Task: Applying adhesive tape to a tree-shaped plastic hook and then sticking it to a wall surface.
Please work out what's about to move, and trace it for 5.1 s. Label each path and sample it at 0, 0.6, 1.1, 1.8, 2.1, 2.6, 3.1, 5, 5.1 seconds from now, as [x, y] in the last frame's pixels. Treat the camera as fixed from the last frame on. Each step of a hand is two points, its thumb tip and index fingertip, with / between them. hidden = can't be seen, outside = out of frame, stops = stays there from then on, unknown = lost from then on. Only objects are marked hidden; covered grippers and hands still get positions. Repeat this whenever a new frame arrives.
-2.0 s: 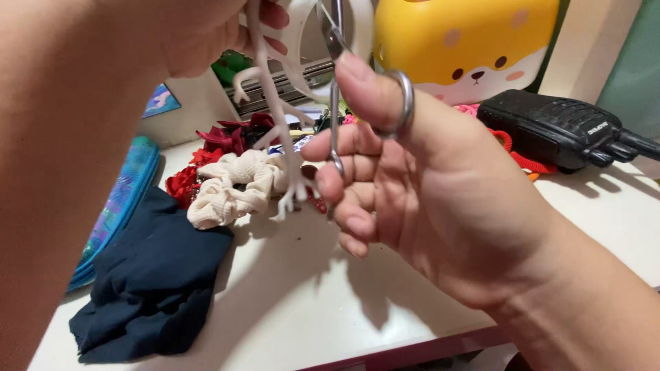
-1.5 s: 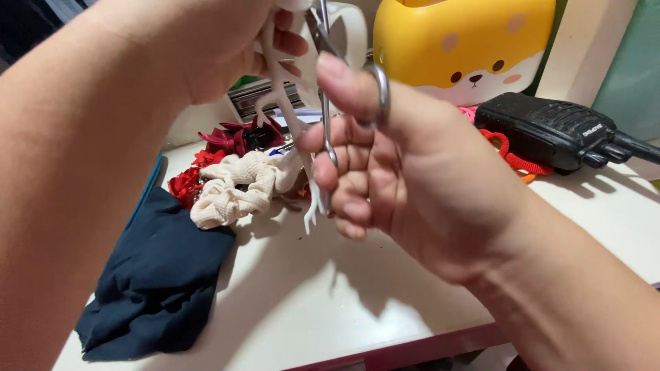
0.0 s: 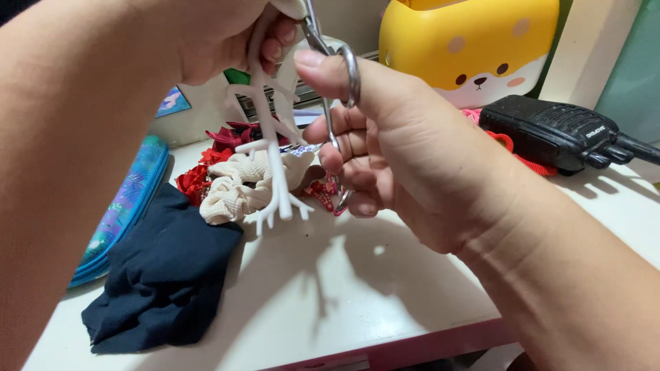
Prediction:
white tree-shaped plastic hook: [261, 103] [276, 103] [249, 102] [202, 123] [231, 119] [210, 122] [186, 127] [266, 118] [266, 118]
metal scissors: [318, 46] [325, 43] [320, 49] [318, 72] [317, 61] [319, 77] [319, 79] [300, 99] [252, 121]
roll of adhesive tape: [309, 88] [314, 82] [316, 87] [305, 107] [320, 90] [300, 100] [300, 108] [105, 47] [74, 70]
left hand: outside/[284, 27] outside/[292, 23] outside/[276, 20] [278, 11]/[251, 32] [284, 9]/[255, 25] [276, 6]/[245, 24] [269, 39]/[249, 56] [58, 27]/[82, 41] [25, 36]/[57, 49]
right hand: [310, 66]/[322, 138] [320, 57]/[331, 124] [332, 75]/[333, 137] [338, 119]/[345, 166] [326, 110]/[332, 161] [325, 115]/[333, 165] [341, 109]/[335, 171] [302, 140]/[292, 154] [256, 180]/[258, 186]

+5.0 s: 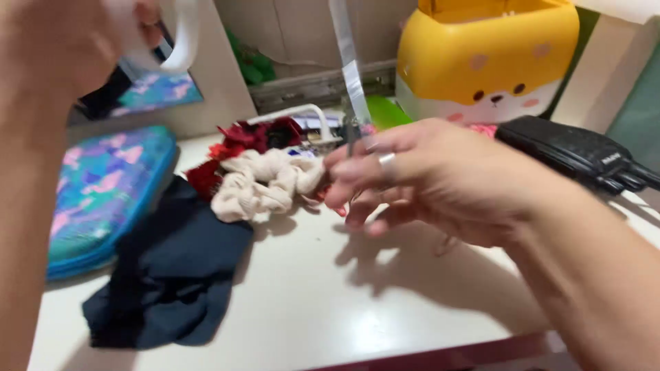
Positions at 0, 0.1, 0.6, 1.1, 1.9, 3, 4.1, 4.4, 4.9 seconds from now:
white tree-shaped plastic hook: [294, 111] [294, 111] [294, 111] [294, 111] [294, 111] [294, 111] [294, 111] [333, 93] [304, 106]
metal scissors: [356, 103] [304, 117] [156, 136] [160, 139] [170, 130] stops
roll of adhesive tape: [157, 26] [122, 43] [81, 178] [62, 182] [328, 41] hidden hidden hidden hidden
left hand: outside/[136, 17] [84, 4]/[109, 21] [27, 124]/[52, 116] outside/[22, 115] [281, 109]/[287, 111] [268, 146]/[265, 146] [258, 170]/[249, 167] [249, 163]/[241, 158] [313, 152]/[309, 147]
right hand: [359, 141]/[331, 153] [302, 173]/[293, 179] [160, 166]/[185, 161] [163, 168]/[173, 162] [337, 15]/[337, 34] [241, 81]/[238, 78] [328, 76]/[321, 73] [366, 122]/[359, 130] [325, 120]/[330, 125]

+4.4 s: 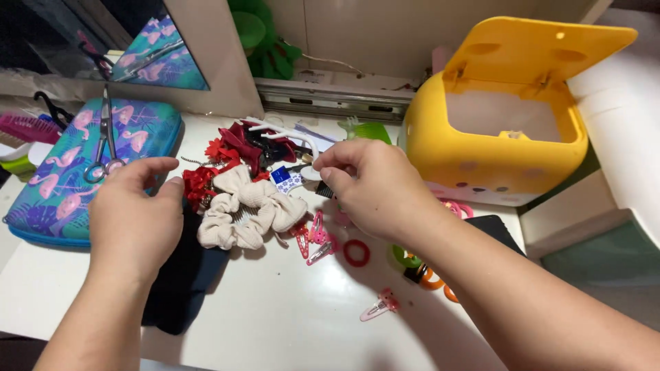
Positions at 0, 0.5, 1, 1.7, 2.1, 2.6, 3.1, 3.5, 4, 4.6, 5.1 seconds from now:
white tree-shaped plastic hook: [286, 133] [273, 121] [337, 47] outside outside outside outside outside outside outside outside
left hand: [179, 179]/[173, 165] [255, 189]/[255, 175] [294, 143]/[318, 136] [298, 62]/[316, 70] [292, 28]/[339, 62] [311, 41]/[353, 89] outside/[379, 28] outside/[335, 14] [302, 27]/[340, 55] [301, 43]/[329, 61] [324, 49]/[333, 77]
right hand: [325, 174]/[319, 173] [289, 133]/[298, 133] [315, 144]/[328, 137] [344, 91]/[335, 92] [367, 62]/[343, 73] [377, 79]/[354, 94] [431, 58]/[395, 50] [393, 53]/[348, 54] [370, 58]/[346, 77] [369, 33]/[352, 56] [390, 38]/[376, 66]

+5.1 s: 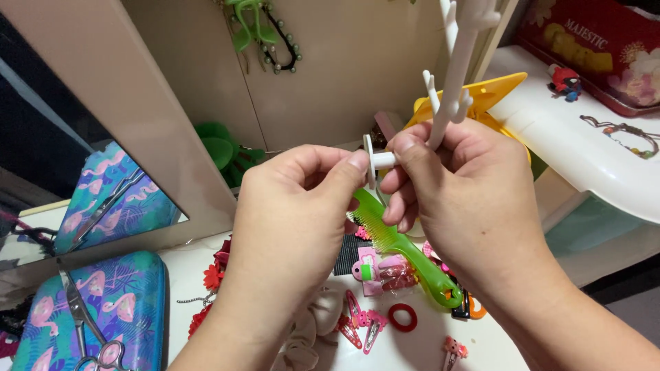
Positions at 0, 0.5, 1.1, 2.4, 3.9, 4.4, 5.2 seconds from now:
white tree-shaped plastic hook: [458, 67] [434, 56] [394, 64] [356, 37] [455, 62] [436, 62] [428, 67]
left hand: [357, 154]/[361, 168] [348, 138]/[359, 137] [348, 152]/[357, 168] [341, 132]/[369, 154] [352, 132]/[363, 145] [362, 143]/[368, 163] [353, 160]/[360, 183]
right hand: [403, 133]/[394, 152] [367, 160]/[377, 164] [384, 160]/[366, 159] [386, 127]/[389, 160] [389, 131]/[382, 139] [392, 141]/[390, 158] [389, 155]/[389, 166]

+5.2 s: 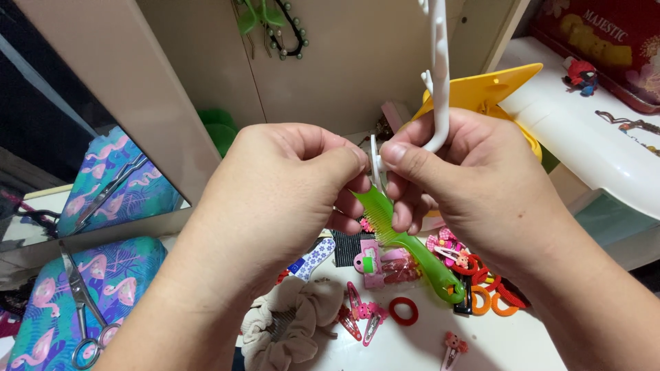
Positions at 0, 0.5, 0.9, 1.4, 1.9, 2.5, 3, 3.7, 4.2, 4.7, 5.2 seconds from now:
white tree-shaped plastic hook: [440, 57] [428, 66] [412, 69] [424, 71] [436, 63] [431, 68] [448, 71] [445, 71] [472, 60] [511, 57] [603, 36]
left hand: [359, 151]/[365, 176] [358, 164]/[362, 185] [354, 177]/[352, 193] [356, 168]/[356, 187] [358, 138]/[369, 161] [358, 145]/[363, 168] [384, 179]/[382, 194] [389, 169]/[396, 190] [394, 148]/[397, 159] [383, 140]/[390, 147] [330, 166]/[332, 185]
right hand: [395, 148]/[395, 159] [391, 157]/[390, 171] [388, 165]/[390, 181] [389, 162]/[390, 177] [405, 137]/[388, 160] [397, 150]/[389, 161] [419, 166]/[409, 183] [428, 159]/[425, 175] [437, 142]/[428, 158] [483, 110]/[465, 132] [563, 63]/[532, 68]

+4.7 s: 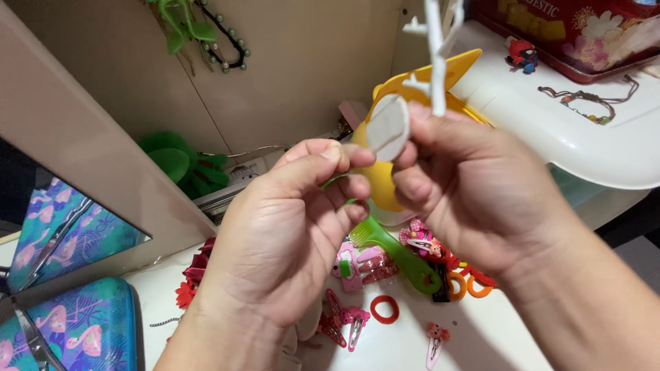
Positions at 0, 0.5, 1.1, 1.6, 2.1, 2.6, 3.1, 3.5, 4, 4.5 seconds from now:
white tree-shaped plastic hook: [438, 52] [518, 21] [437, 29] [396, 57] [558, 48] [585, 80] [506, 39] [577, 30] outside outside
clear tape backing scrap: [335, 150] hidden hidden [224, 192] hidden hidden hidden hidden hidden hidden
left hand: [328, 150]/[337, 156] [287, 180]/[293, 199] [307, 269]/[307, 272] [216, 202]/[210, 206] [368, 120]/[371, 117] [421, 130]/[414, 131] [526, 79]/[490, 82] [588, 70]/[563, 73] outside outside
right hand: [422, 106]/[409, 130] [488, 51]/[461, 59] [392, 114]/[392, 123] [371, 143]/[372, 146] [491, 93]/[495, 102] [516, 130]/[517, 141] [466, 139]/[466, 125] [524, 129]/[517, 123] outside outside

